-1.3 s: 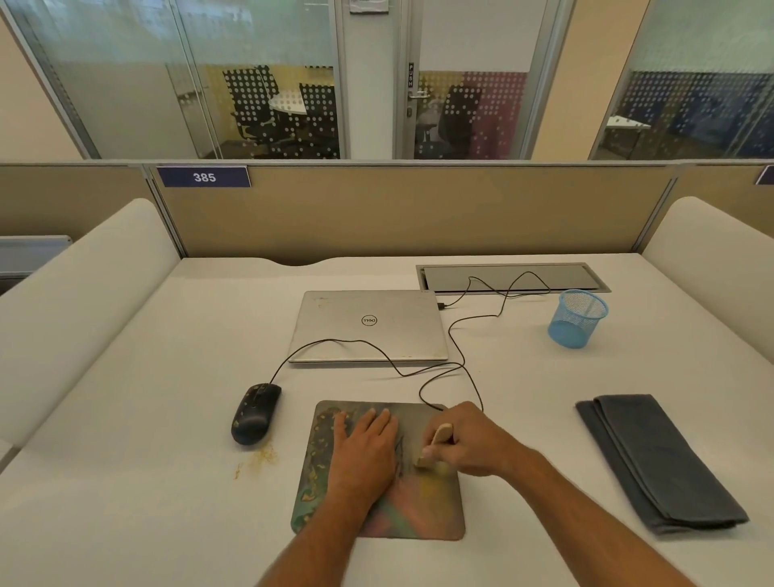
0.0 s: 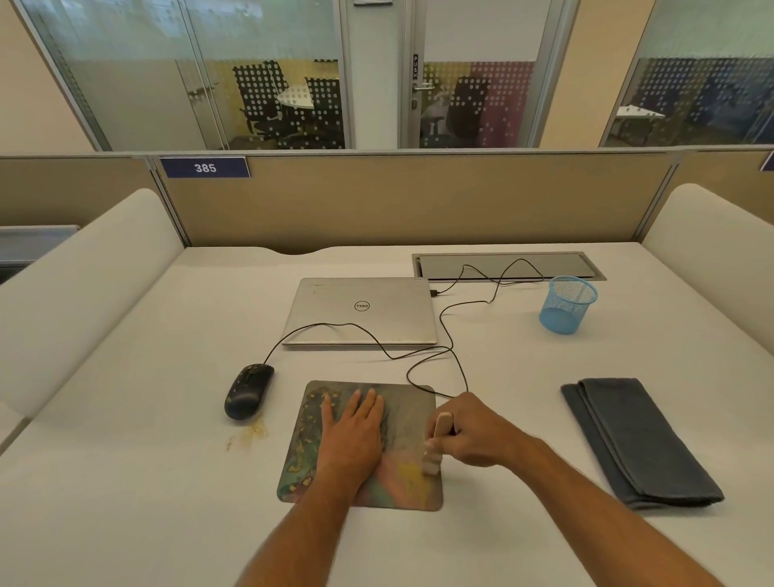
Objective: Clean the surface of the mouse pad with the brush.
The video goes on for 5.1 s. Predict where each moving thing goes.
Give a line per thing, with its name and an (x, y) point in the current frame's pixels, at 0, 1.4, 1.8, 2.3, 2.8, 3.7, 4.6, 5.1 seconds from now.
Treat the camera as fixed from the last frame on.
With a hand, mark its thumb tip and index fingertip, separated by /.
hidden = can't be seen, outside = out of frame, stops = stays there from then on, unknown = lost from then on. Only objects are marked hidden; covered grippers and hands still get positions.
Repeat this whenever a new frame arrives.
small wooden-handled brush: (437, 443) (415, 440) (415, 464) (434, 457) (443, 471) (447, 422) (440, 436) (436, 448)
right hand: (427, 444)/(431, 446) (403, 447)/(409, 447) (403, 466)/(406, 464) (424, 457)/(425, 457) (432, 473)/(432, 471) (448, 421)/(444, 433) (437, 431)/(435, 441) (432, 442)/(432, 449)

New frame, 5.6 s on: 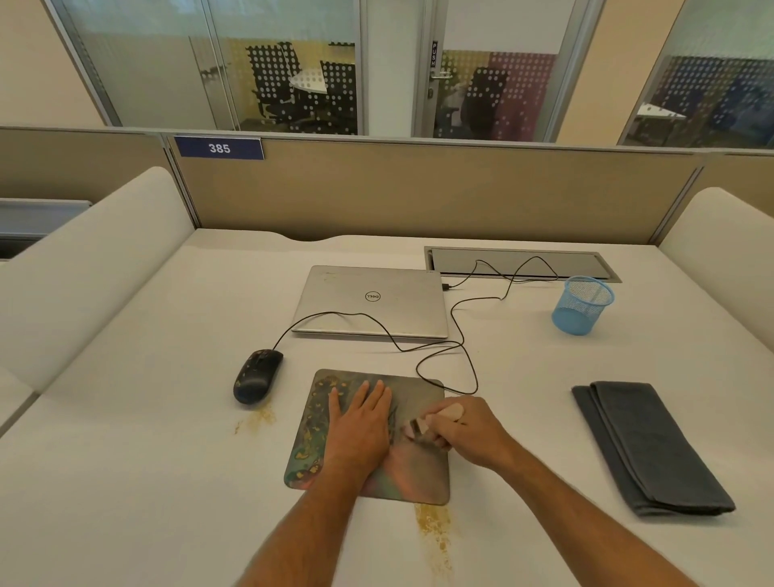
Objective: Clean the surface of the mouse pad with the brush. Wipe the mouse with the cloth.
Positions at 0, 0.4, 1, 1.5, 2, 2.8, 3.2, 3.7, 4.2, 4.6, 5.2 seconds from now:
small wooden-handled brush: (432, 422) (425, 445) (460, 441) (454, 455) (451, 457) (574, 309) (603, 289) (581, 295) stops
left hand: (386, 415)/(385, 383) (385, 414)/(386, 383) (381, 413)/(386, 383) (382, 412)/(385, 382) (382, 414)/(386, 383) (459, 385)/(443, 350) (475, 383)/(449, 347) (472, 384)/(445, 348) (473, 385)/(447, 354) (473, 381)/(448, 340) (471, 381)/(443, 345)
right hand: (431, 421)/(428, 429) (423, 443)/(418, 450) (462, 440)/(451, 445) (452, 450)/(444, 455) (448, 450)/(439, 456) (577, 312)/(570, 306) (617, 281)/(611, 284) (586, 294)/(586, 295) (576, 302)/(589, 280) (576, 338)/(588, 317) (582, 412)/(595, 381)

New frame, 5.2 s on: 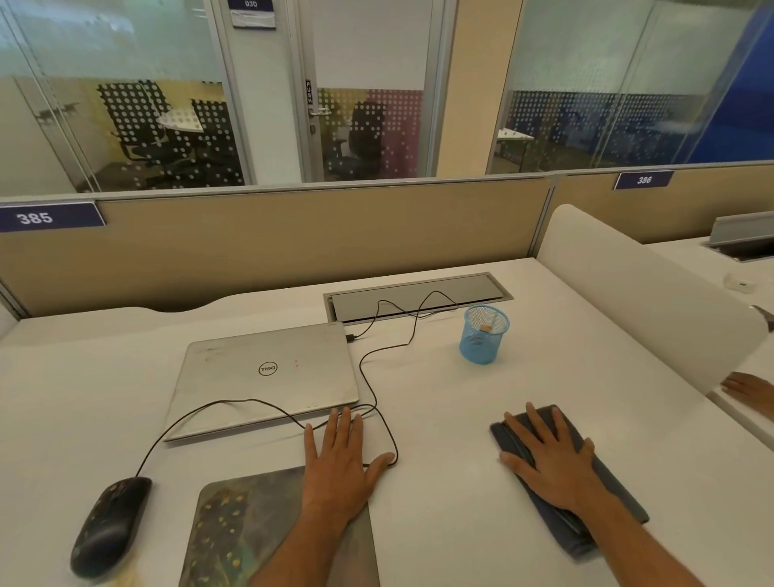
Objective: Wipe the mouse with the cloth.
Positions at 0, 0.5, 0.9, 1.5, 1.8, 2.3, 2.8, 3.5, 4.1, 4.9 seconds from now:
dark grey cloth: (568, 482) (571, 476) (517, 473) (257, 474) (168, 494) (145, 498) (141, 502) (142, 519) (175, 471) (181, 472)
black wired mouse: (110, 526) (110, 526) (110, 526) (110, 526) (112, 526) (113, 525) (122, 528) (113, 554) (110, 552) (119, 547)
left hand: (389, 453)/(354, 411) (386, 452)/(351, 409) (357, 473)/(326, 421) (116, 485)/(87, 441) (76, 565)/(66, 476) (113, 551)/(64, 549) (120, 552)/(74, 557) (117, 585)/outside outside (118, 586)/outside
right hand: (504, 452)/(509, 414) (533, 446)/(517, 419) (505, 436)/(489, 407) (253, 430)/(221, 405) (138, 464)/(108, 454) (122, 479)/(88, 472) (117, 488)/(84, 480) (119, 518)/(73, 520) (130, 486)/(102, 492) (135, 493)/(109, 494)

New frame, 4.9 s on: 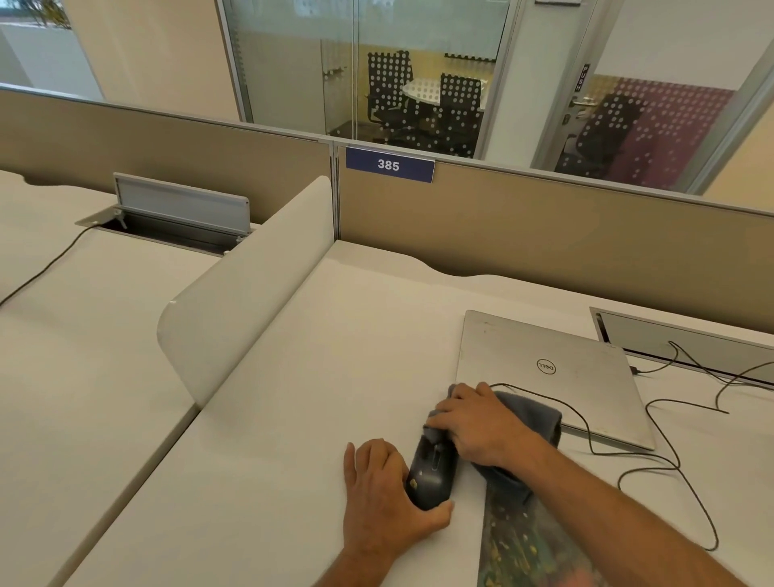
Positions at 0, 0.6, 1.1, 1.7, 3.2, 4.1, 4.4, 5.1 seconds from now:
dark grey cloth: (505, 439) (513, 445) (492, 462) (502, 450) (478, 499) (470, 526) (473, 477) (489, 547)
black wired mouse: (432, 470) (431, 470) (430, 472) (432, 470) (433, 452) (439, 461) (439, 465) (440, 473)
left hand: (448, 509)/(400, 486) (449, 509)/(399, 485) (446, 507)/(398, 483) (450, 508)/(399, 486) (420, 455)/(459, 441) (417, 454)/(457, 441) (421, 444)/(442, 436) (415, 456)/(457, 440)
right hand: (447, 431)/(422, 419) (453, 430)/(430, 420) (444, 442)/(415, 434) (449, 424)/(424, 412) (445, 554)/(415, 513) (444, 512)/(417, 500) (432, 494)/(409, 474) (467, 522)/(421, 513)

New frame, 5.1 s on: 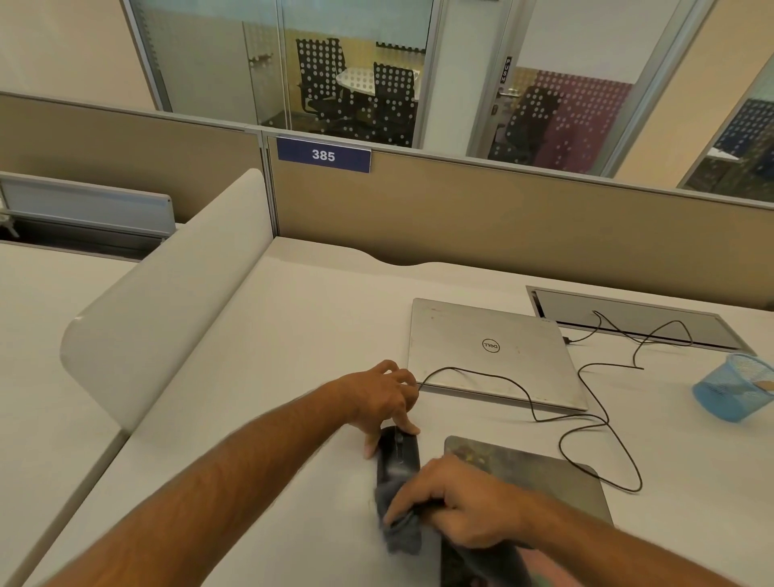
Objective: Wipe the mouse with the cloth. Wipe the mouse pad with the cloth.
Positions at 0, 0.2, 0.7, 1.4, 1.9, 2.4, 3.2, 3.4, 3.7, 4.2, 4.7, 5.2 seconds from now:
dark grey cloth: (447, 526) (445, 471) (430, 498) (560, 519) (571, 508) (549, 496) (558, 490) (542, 498) (532, 493) (523, 497) (517, 489) (520, 483)
black wired mouse: (398, 462) (399, 479) (398, 460) (405, 472) (416, 467) (414, 445) stops
left hand: (372, 449)/(412, 428) (378, 445)/(394, 421) (371, 450)/(411, 428) (377, 432)/(426, 415) (432, 480)/(425, 428) (445, 553)/(449, 438) stops
right hand: (425, 506)/(380, 506) (412, 458)/(384, 455) (417, 539)/(389, 537) (507, 475)/(486, 454) (523, 486)/(499, 463) (507, 541)/(477, 511) (507, 501)/(475, 479) (495, 527)/(462, 503) (492, 532)/(459, 507) (490, 544)/(457, 518) (484, 544)/(451, 522) (481, 515)/(450, 497)

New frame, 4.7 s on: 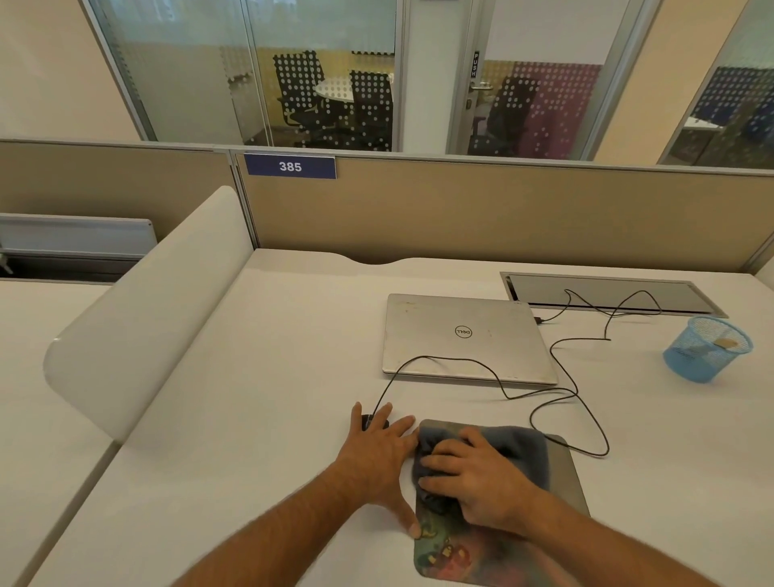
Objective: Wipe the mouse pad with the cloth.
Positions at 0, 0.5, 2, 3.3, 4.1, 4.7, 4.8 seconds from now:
dark grey cloth: (486, 462) (488, 456) (540, 445) (518, 423) (527, 475) (525, 496) (525, 505)
left hand: (417, 528)/(425, 422) (419, 527)/(424, 420) (419, 528)/(426, 429) (419, 528)/(426, 428) (431, 465)/(428, 436) stops
right hand: (458, 517)/(426, 499) (453, 490)/(423, 475) (493, 438)/(463, 421) (464, 422)/(447, 402) (486, 488)/(456, 473) (479, 509)/(450, 495) (479, 549)/(452, 530)

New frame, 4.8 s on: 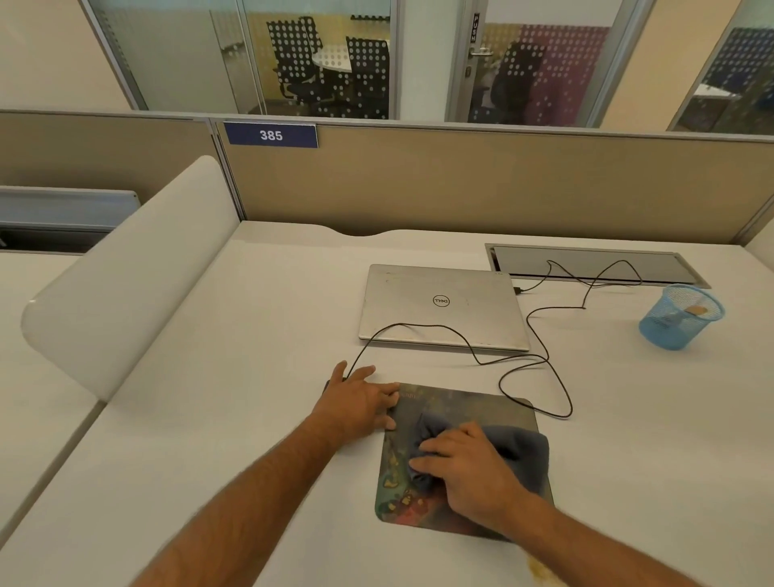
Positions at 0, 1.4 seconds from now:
dark grey cloth: (484, 460) (451, 476)
right hand: (438, 498)/(413, 482) (420, 488)/(387, 493)

